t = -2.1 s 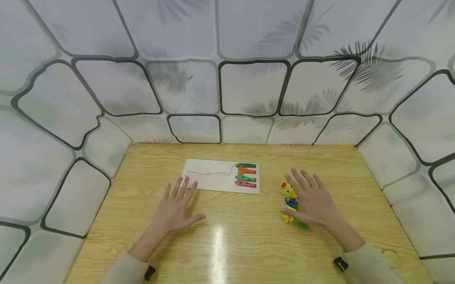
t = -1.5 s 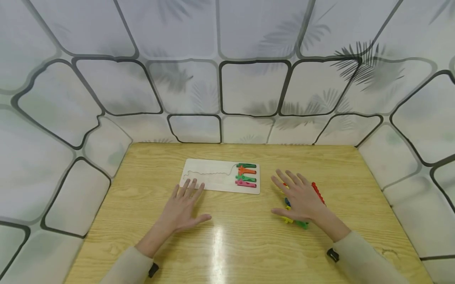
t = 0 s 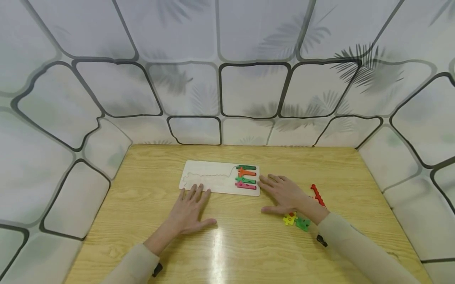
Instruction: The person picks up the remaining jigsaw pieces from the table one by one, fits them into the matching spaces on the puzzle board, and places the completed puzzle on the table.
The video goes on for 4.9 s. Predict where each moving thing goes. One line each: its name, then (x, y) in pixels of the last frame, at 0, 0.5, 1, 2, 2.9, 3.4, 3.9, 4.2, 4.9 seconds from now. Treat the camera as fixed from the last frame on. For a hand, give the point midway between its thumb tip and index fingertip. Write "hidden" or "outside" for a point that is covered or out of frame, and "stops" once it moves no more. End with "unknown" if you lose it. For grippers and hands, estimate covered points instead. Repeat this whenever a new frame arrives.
wooden giraffe puzzle board: (220, 177) (220, 178) (220, 177) (221, 179) (225, 181) (227, 182) (228, 183) (229, 184) (232, 187)
left hand: (213, 204) (213, 204) (212, 203) (211, 201) (212, 200) (213, 199) (213, 197) (214, 196) (217, 194)

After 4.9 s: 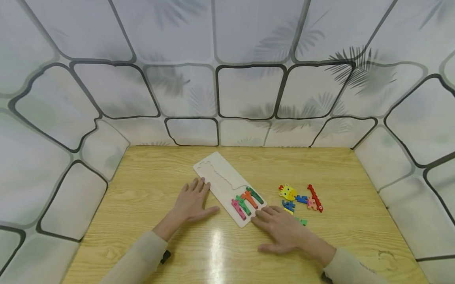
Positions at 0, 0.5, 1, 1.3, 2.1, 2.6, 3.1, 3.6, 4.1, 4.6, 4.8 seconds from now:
wooden giraffe puzzle board: (229, 187) (231, 189) (231, 191) (232, 192) (231, 191) (232, 194) (233, 197) (235, 201) stops
right hand: (253, 232) (250, 238) (248, 243) (248, 244) (255, 227) (252, 207) (248, 198) (245, 193) (244, 190) (245, 193) (245, 193)

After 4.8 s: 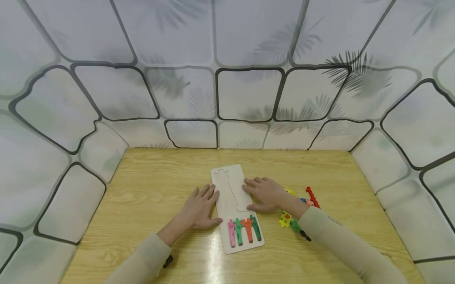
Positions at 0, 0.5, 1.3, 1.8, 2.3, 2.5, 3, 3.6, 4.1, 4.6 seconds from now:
right hand: (244, 196) (245, 198) (251, 201) (252, 202) (255, 199) (257, 197) (266, 193) (274, 191) (278, 193) (280, 194)

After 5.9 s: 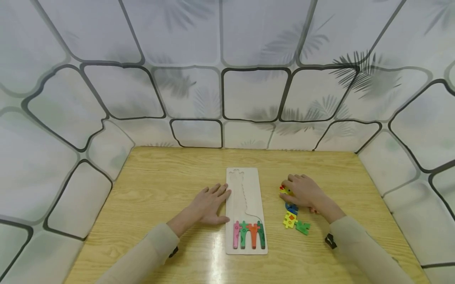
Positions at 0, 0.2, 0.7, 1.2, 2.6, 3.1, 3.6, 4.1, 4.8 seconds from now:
yellow giraffe head puzzle piece: (287, 191) (286, 190) (284, 187) (283, 187) (284, 190) (284, 190) (284, 190) (282, 189) (277, 187)

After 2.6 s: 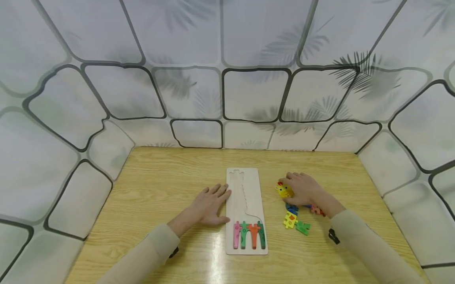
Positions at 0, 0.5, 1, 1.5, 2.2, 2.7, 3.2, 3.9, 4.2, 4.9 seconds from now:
yellow giraffe head puzzle piece: (284, 190) (284, 191) (284, 190) (282, 190) (277, 187) (271, 188) (266, 187) (259, 186) (257, 187) (252, 187)
right hand: (281, 190) (280, 190) (280, 190) (279, 189) (274, 187) (267, 188) (263, 187) (257, 187) (254, 186) (250, 186)

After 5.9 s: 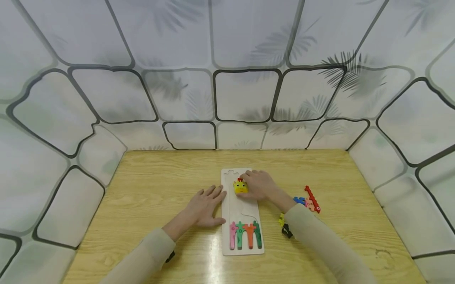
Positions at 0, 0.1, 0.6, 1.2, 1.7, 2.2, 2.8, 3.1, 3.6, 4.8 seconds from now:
yellow giraffe head puzzle piece: (241, 187) (240, 186) (238, 186) (236, 185) (235, 182) (233, 181) (232, 179) stops
right hand: (238, 186) (238, 186) (236, 185) (234, 183) (233, 182) (232, 180) (231, 178) stops

